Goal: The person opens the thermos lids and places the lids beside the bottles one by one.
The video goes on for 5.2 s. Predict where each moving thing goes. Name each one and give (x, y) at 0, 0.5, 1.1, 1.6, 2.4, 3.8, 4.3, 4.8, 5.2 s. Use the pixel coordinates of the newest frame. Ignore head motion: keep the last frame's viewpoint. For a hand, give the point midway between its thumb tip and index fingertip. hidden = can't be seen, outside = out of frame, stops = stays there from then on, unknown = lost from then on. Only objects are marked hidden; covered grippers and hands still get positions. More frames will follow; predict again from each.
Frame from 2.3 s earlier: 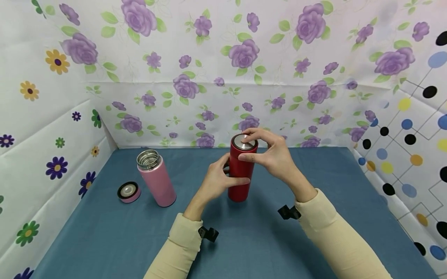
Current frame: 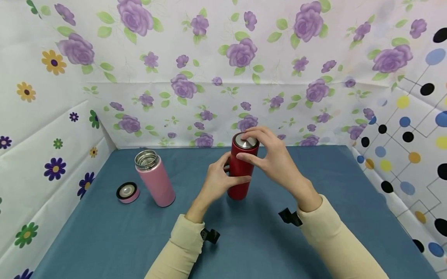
red thermos bottle: (240, 173) (240, 176) (241, 176) (239, 173) (245, 187) (244, 188) (240, 173) (240, 175) (242, 180)
red thermos lid with steel top: (245, 143) (245, 145) (245, 146) (243, 143) (249, 154) (248, 153) (241, 142) (244, 145) (245, 148)
left hand: (242, 163) (242, 166) (242, 167) (240, 164) (245, 177) (245, 177) (241, 164) (242, 165) (243, 170)
right hand: (237, 148) (240, 151) (243, 151) (236, 149) (248, 157) (246, 158) (239, 148) (239, 149) (242, 151)

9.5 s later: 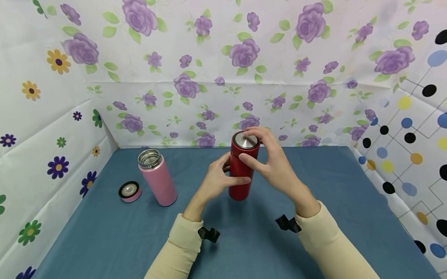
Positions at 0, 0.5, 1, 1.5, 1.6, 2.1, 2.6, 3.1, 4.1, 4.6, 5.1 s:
right hand: (239, 145) (239, 146) (242, 145) (239, 148) (240, 148) (245, 150) (241, 153) (246, 152) (245, 154) (245, 155) (247, 150)

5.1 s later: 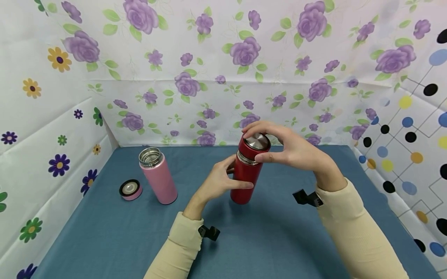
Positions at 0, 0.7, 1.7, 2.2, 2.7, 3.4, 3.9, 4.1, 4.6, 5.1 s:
red thermos bottle: (244, 177) (243, 172) (236, 165) (232, 163) stops
red thermos lid with steel top: (255, 144) (259, 137) (267, 135) (263, 141) (262, 145) (257, 147) stops
left hand: (247, 168) (245, 165) (236, 160) (232, 158) (232, 157) stops
right hand: (247, 148) (253, 143) (258, 138) (260, 143) (262, 147) (260, 152) stops

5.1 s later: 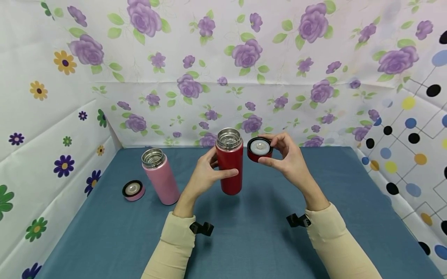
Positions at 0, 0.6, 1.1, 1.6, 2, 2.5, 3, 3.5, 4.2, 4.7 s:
red thermos bottle: (230, 163) (230, 162) (233, 162) (253, 156) (281, 155) (307, 160) (318, 167) (323, 169) (330, 172) (334, 173)
red thermos lid with steel top: (260, 149) (261, 148) (264, 149) (289, 146) (315, 148) (339, 157) (346, 169) (348, 178) (345, 187) (349, 189)
left hand: (231, 156) (230, 155) (233, 154) (252, 148) (279, 147) (305, 154) (315, 162) (320, 163) (327, 167) (332, 169)
right hand: (262, 152) (263, 152) (267, 152) (290, 150) (315, 152) (337, 161) (344, 169) (338, 173) (335, 181) (339, 183)

